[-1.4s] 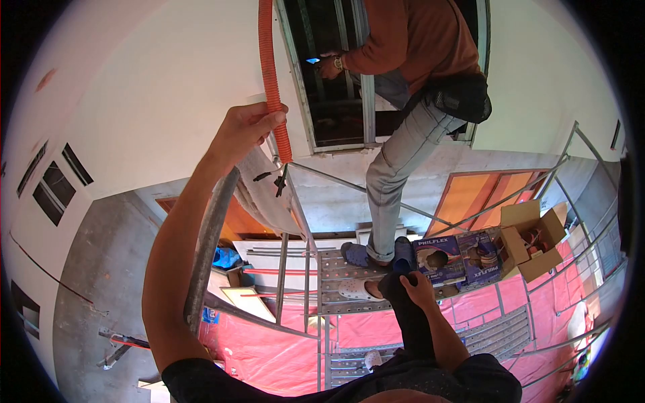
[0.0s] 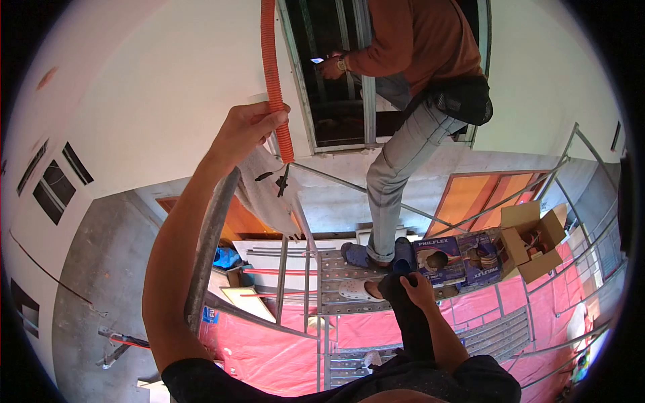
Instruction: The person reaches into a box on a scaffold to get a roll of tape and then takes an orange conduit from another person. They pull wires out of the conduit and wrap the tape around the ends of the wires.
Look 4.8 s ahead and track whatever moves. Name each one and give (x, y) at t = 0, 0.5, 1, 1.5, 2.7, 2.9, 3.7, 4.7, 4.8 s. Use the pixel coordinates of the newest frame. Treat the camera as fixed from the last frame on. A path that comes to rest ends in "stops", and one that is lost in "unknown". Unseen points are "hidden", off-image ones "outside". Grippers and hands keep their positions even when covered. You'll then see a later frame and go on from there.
orange corrugated conduit with wires: (272, 83) (272, 83) (272, 83) (272, 83) (272, 81) (272, 80) (274, 99) (273, 92) (273, 94)

